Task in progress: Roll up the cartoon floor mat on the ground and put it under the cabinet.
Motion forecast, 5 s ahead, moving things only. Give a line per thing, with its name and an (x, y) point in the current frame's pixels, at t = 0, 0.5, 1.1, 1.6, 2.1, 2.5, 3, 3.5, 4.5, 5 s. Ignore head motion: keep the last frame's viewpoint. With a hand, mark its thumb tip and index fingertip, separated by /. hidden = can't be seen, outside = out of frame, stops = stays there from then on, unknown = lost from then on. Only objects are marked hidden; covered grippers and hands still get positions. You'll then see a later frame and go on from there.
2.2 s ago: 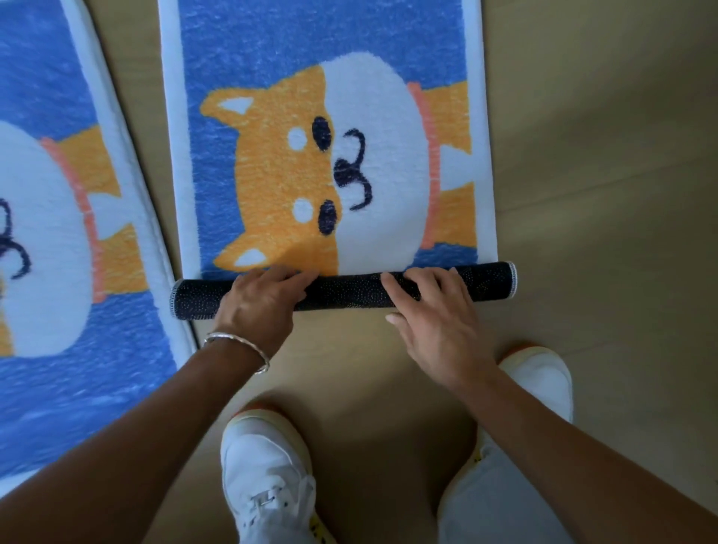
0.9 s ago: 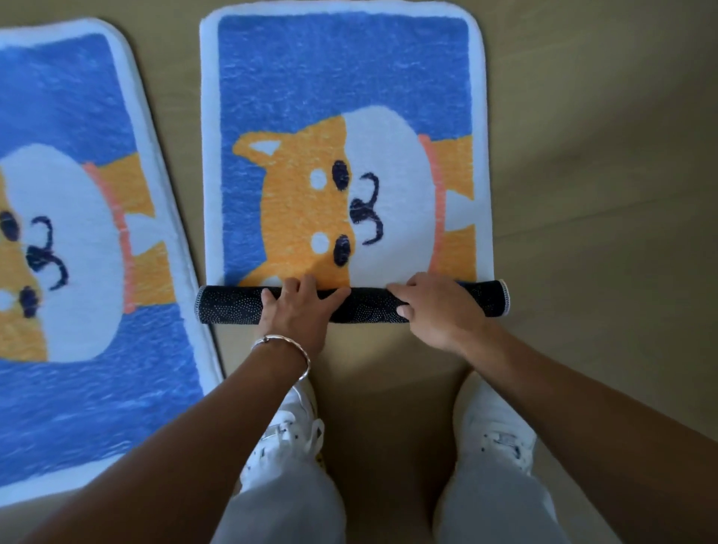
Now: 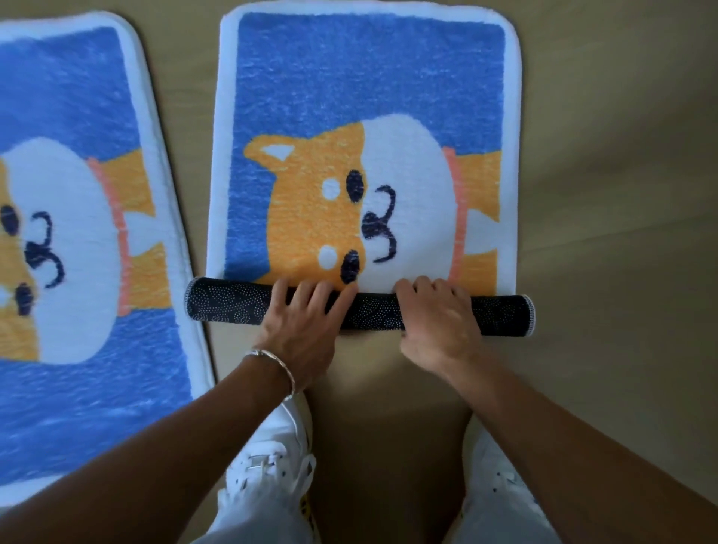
blue Shiba dog floor mat: (365, 188) (368, 186) (367, 184) (372, 203) (377, 207) (375, 209) (378, 218) (373, 222) (374, 242) (372, 259)
left hand: (319, 336)/(340, 288) (314, 335)/(340, 291) (338, 302)/(356, 269) (344, 315)/(361, 280) (348, 315)/(360, 279) (349, 314)/(361, 277) (353, 321)/(361, 283) (358, 321)/(367, 282) (362, 324)/(365, 282) (377, 337)/(372, 285)
right hand: (412, 328)/(401, 298) (407, 316)/(395, 287) (424, 330)/(408, 281) (432, 341)/(416, 300) (423, 347)/(417, 301) (424, 341)/(415, 298) (415, 353)/(410, 301) (412, 329)/(401, 289) (411, 329)/(408, 290) (391, 332)/(384, 293)

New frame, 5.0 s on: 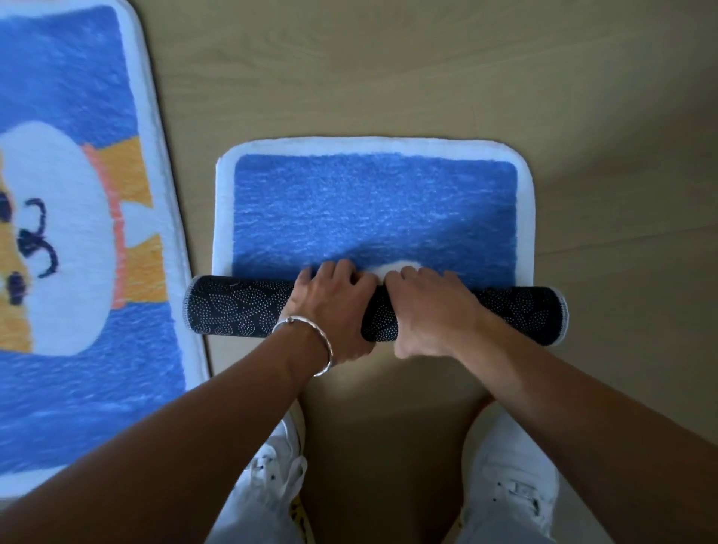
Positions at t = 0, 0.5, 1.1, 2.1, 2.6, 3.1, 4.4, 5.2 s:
blue Shiba dog floor mat: (376, 258) (375, 257) (377, 260) (380, 271) (380, 281) (379, 285) hidden hidden
left hand: (378, 339)/(374, 284) (356, 320)/(370, 271) (353, 304)/(360, 263) (333, 310)/(357, 234) (361, 328)/(371, 234) (367, 318)/(371, 239) unknown
right hand: (393, 334)/(387, 293) (395, 324)/(393, 278) (403, 324)/(400, 270) (413, 313)/(412, 259) (399, 323)/(405, 237) (399, 326)/(416, 259) unknown

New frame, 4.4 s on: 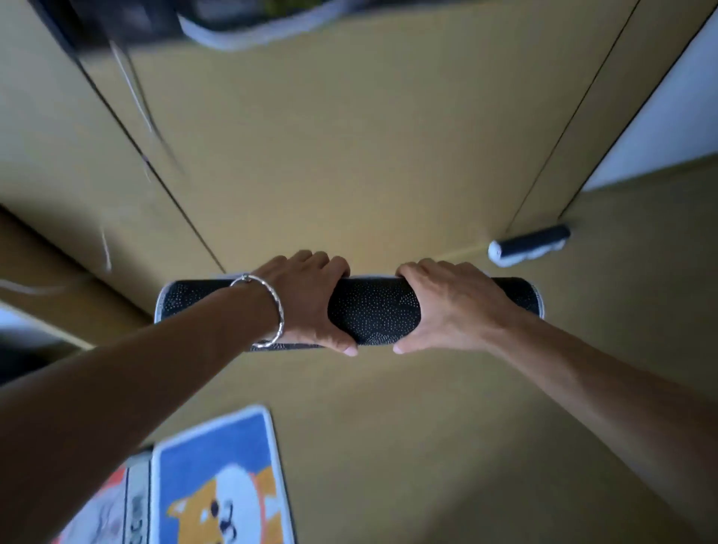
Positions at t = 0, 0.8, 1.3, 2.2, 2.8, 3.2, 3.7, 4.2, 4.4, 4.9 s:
blue Shiba dog floor mat: (357, 311) hidden hidden hidden hidden outside outside (635, 67) (582, 144) (506, 243)

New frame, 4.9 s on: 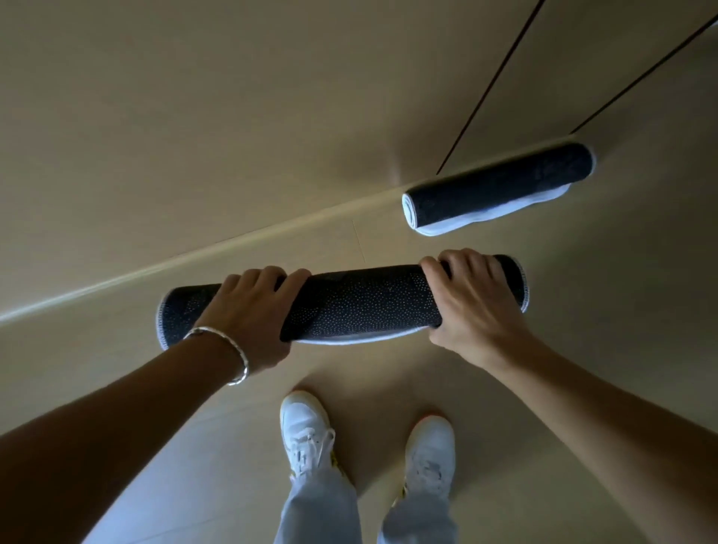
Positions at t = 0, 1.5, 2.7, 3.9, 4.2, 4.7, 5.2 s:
blue Shiba dog floor mat: (346, 305) (320, 241) stops
left hand: (281, 341)/(304, 278) (297, 222)/(322, 204) unknown
right hand: (445, 336)/(437, 277) (440, 216)/(424, 193) unknown

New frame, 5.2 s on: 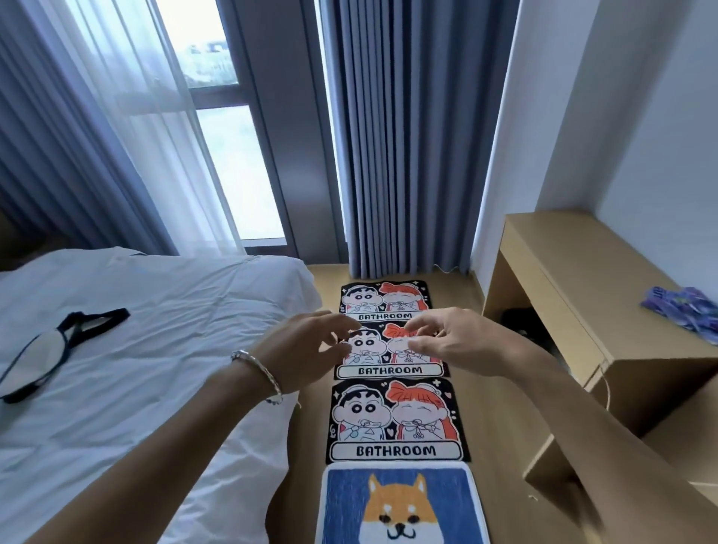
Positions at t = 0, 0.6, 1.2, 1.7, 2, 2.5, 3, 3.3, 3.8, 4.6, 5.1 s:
blue Shiba dog floor mat: (401, 514) (401, 514) (401, 514) (401, 514) (401, 514) (401, 514) (401, 514) (401, 514) (416, 539) outside outside
left hand: (352, 341)/(364, 324) (389, 271)/(409, 268) (360, 397)/(380, 403) (299, 455)/(315, 460) (271, 434)/(285, 438) (294, 456)/(307, 462) (355, 488)/(368, 491) (354, 486)/(364, 483) (357, 480)/(372, 483) (351, 542)/outside (362, 542)/outside
right hand: (405, 339)/(401, 327) (403, 290)/(419, 290) (369, 439)/(386, 445) (297, 502)/(315, 502) (260, 492)/(277, 490) (285, 526)/(298, 528) outside outside outside outside outside

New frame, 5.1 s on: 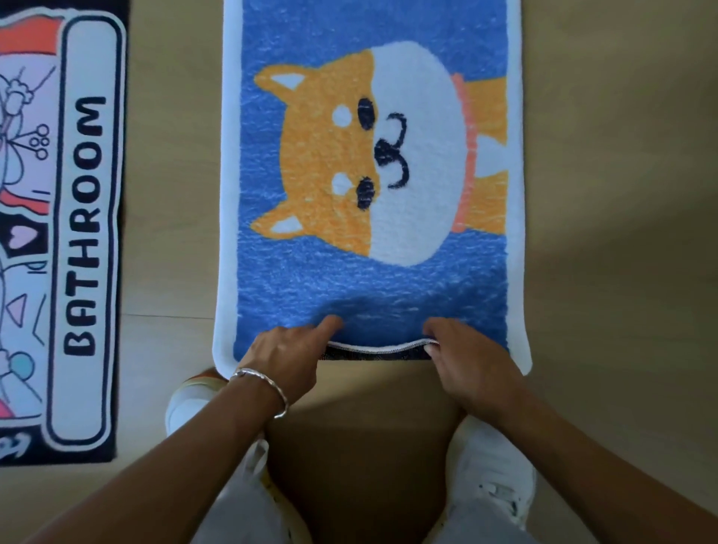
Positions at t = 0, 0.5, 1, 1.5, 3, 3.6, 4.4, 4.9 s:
blue Shiba dog floor mat: (374, 166) (372, 169) (372, 164) (371, 163) (370, 173) (369, 165) (369, 145) (364, 139)
left hand: (314, 337)/(343, 309) (323, 353)/(323, 355) (308, 349)/(326, 326) (321, 292)/(319, 287) (326, 312)/(330, 290) (326, 317)/(360, 277) (337, 265)/(349, 222) (330, 248)/(352, 196)
right hand: (427, 338)/(418, 328) (442, 348)/(430, 342) (449, 343)/(424, 327) (455, 320)/(445, 308) (425, 308)/(430, 298) (411, 279)/(407, 270) (393, 291)/(402, 225) (428, 247)/(396, 196)

